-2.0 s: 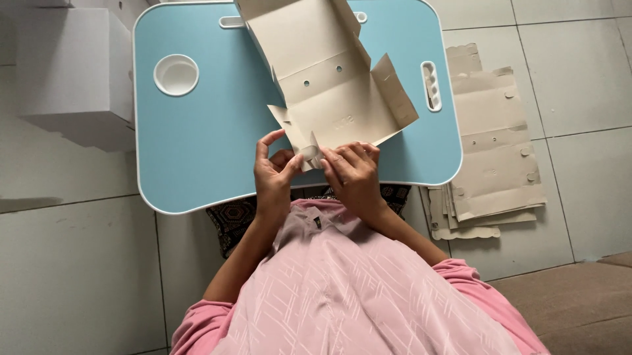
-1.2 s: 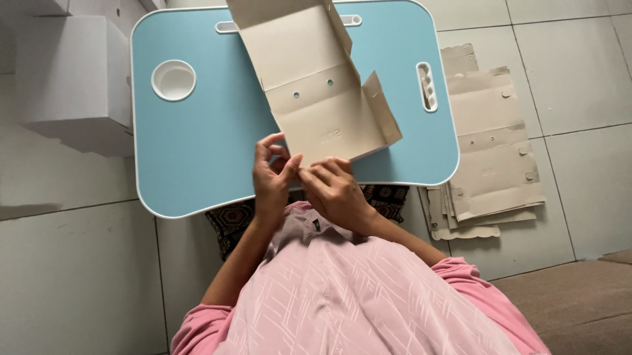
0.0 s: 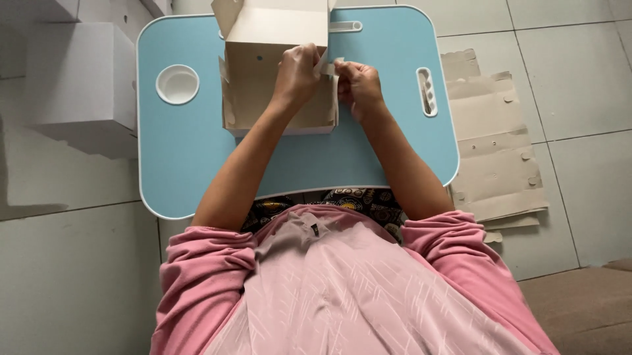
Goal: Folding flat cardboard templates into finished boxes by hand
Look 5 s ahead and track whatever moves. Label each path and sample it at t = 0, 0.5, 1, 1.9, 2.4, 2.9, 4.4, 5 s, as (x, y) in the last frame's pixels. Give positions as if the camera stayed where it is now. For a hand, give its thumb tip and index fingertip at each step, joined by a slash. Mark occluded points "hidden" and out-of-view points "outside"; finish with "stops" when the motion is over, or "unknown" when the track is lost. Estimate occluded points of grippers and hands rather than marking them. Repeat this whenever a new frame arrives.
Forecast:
white folded cardboard box: (276, 69) (273, 70) (273, 69) (285, 66) (300, 88) (307, 86) (307, 95) (306, 93)
left hand: (311, 69)/(313, 70) (313, 75)/(316, 68) (317, 78)/(322, 69) (328, 88)/(338, 78) (247, 101)/(241, 93) (275, 127)/(258, 111) (275, 119)/(262, 115) (239, 71)/(240, 71)
right hand: (340, 61)/(341, 75) (334, 67)/(336, 73) (335, 72)/(337, 76) (336, 65)/(339, 54) (356, 60)/(360, 48) (286, 118)/(277, 109) (280, 145)/(269, 131) (356, 39)/(347, 46)

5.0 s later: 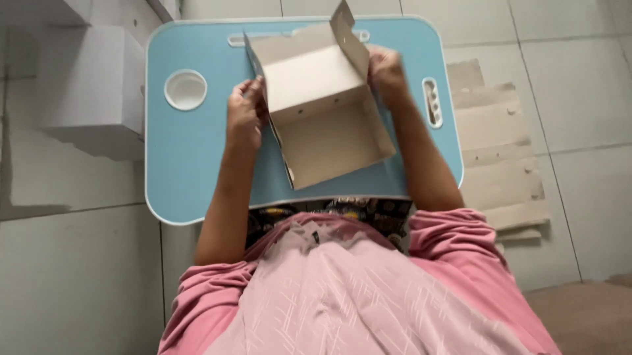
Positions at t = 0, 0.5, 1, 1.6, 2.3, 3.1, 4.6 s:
white folded cardboard box: (318, 104) (317, 102) (319, 88) (293, 85) (285, 100) (274, 109) (275, 113)
left hand: (256, 81)/(256, 81) (278, 86)/(273, 73) (242, 93)/(225, 89) (333, 94)/(330, 71) (327, 107)/(335, 107) (340, 129)/(343, 122) (347, 139)/(352, 122)
right hand: (368, 54)/(360, 60) (352, 65)/(377, 33) (338, 78)/(398, 37) (322, 108)/(351, 70) (352, 108)/(349, 101) (349, 118)/(347, 119) (340, 133)/(352, 113)

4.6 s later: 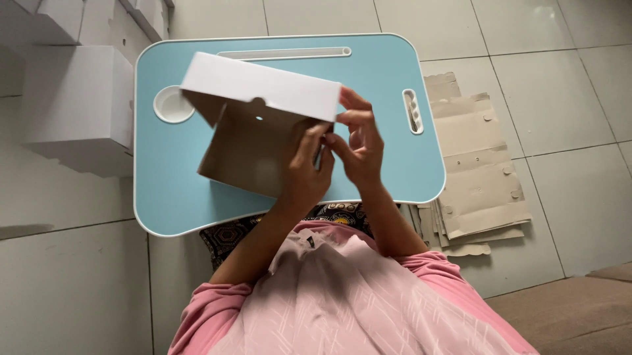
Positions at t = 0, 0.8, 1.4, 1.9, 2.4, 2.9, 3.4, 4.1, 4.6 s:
white folded cardboard box: (262, 118) (323, 129) (340, 136) (338, 131) (339, 122) (343, 126) (341, 126) (341, 127) (337, 123)
left hand: (332, 141)/(336, 124) (288, 133)/(259, 133) (329, 156)/(307, 157) (301, 152)/(295, 153) (299, 144)/(299, 147) (302, 150)/(299, 155) (298, 147)/(297, 154) (307, 132)/(262, 99) (271, 118)/(264, 74)
right hand: (325, 134)/(335, 116) (395, 95)/(408, 94) (347, 159)/(348, 164) (334, 146)/(333, 152) (317, 148)/(312, 149) (321, 160)/(318, 156) (312, 162)/(317, 141) (313, 151)/(305, 133) (395, 119)/(406, 94)

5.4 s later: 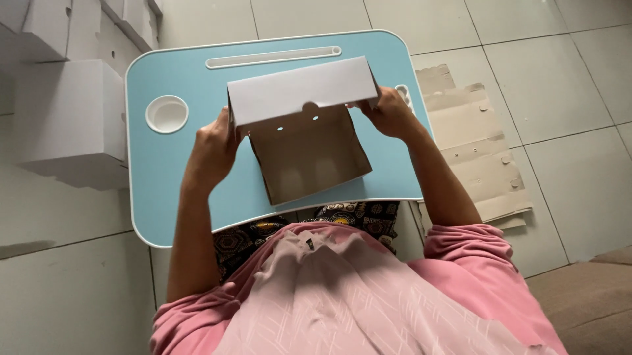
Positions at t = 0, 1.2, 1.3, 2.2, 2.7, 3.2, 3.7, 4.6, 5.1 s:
white folded cardboard box: (304, 123) (298, 158) (298, 158) (292, 152) (273, 150) (83, 181) (55, 133) (72, 105) (72, 105)
left hand: (245, 125)/(242, 120) (217, 155)/(218, 122) (231, 164)/(224, 132) (281, 193)/(277, 165) (244, 181)/(216, 156) (71, 237)/(11, 253) (46, 170)/(18, 189) (55, 135)/outside (247, 138)/(231, 116)
right hand: (352, 99)/(365, 110) (366, 129)/(354, 105) (369, 138)/(364, 108) (344, 169)/(335, 145) (328, 158)/(318, 136) (185, 159)/(165, 123) (184, 188)/(160, 167) (185, 196)/(175, 190) (296, 121)/(290, 107)

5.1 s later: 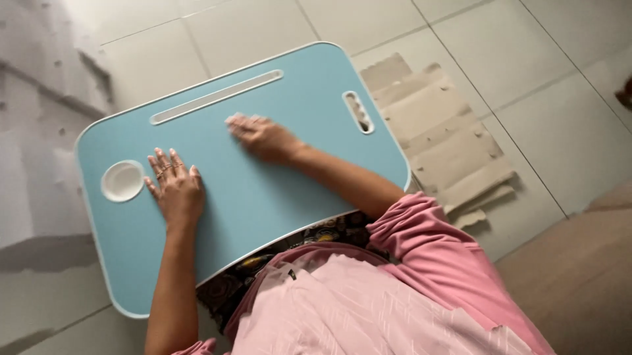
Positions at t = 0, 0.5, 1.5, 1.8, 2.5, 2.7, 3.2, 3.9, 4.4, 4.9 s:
flat cardboard box template: (442, 140) (442, 140) (425, 109) (422, 111) (426, 107) (426, 107) (425, 105) (420, 100) stops
left hand: (194, 171)/(171, 153) (315, 137)/(303, 105) (352, 146)/(353, 117) (348, 147)/(350, 118) (348, 147)/(349, 118) stops
right hand: (240, 139)/(229, 127) (408, 95)/(419, 80) (399, 139)/(397, 137) (408, 142)/(406, 141) (388, 130)/(401, 120) (369, 127)/(388, 107) (385, 117)/(386, 124) (406, 106)/(406, 113) (427, 87)/(425, 98) (458, 73)/(455, 82)

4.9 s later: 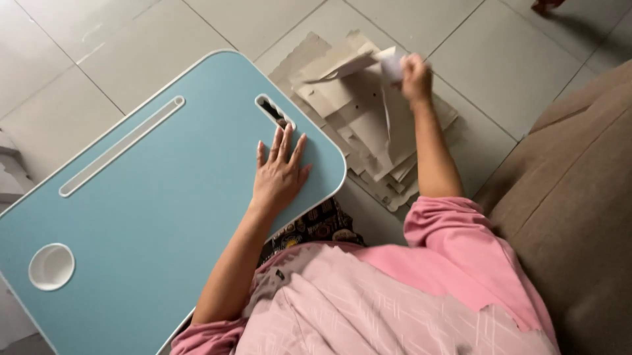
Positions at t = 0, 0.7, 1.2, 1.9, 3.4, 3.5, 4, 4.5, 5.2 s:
flat cardboard box template: (373, 99) (286, 154) (192, 181) (168, 200) (160, 174) (161, 175) (174, 179) (171, 211) (179, 196)
left hand: (310, 165)/(301, 136) (206, 136)/(233, 114) (68, 260)/(27, 253) (245, 290)/(223, 254) (260, 267)/(230, 240) (252, 269)/(229, 242) (240, 278)/(226, 249) (223, 276)/(219, 257) (242, 275)/(211, 250)
right hand: (403, 58)/(402, 68) (248, 159)/(253, 156) (260, 207)/(238, 188) (282, 251)/(249, 225) (269, 253)/(246, 216) (273, 249)/(245, 224) (287, 232)/(257, 219) (263, 237)/(249, 234) (279, 253)/(247, 223)

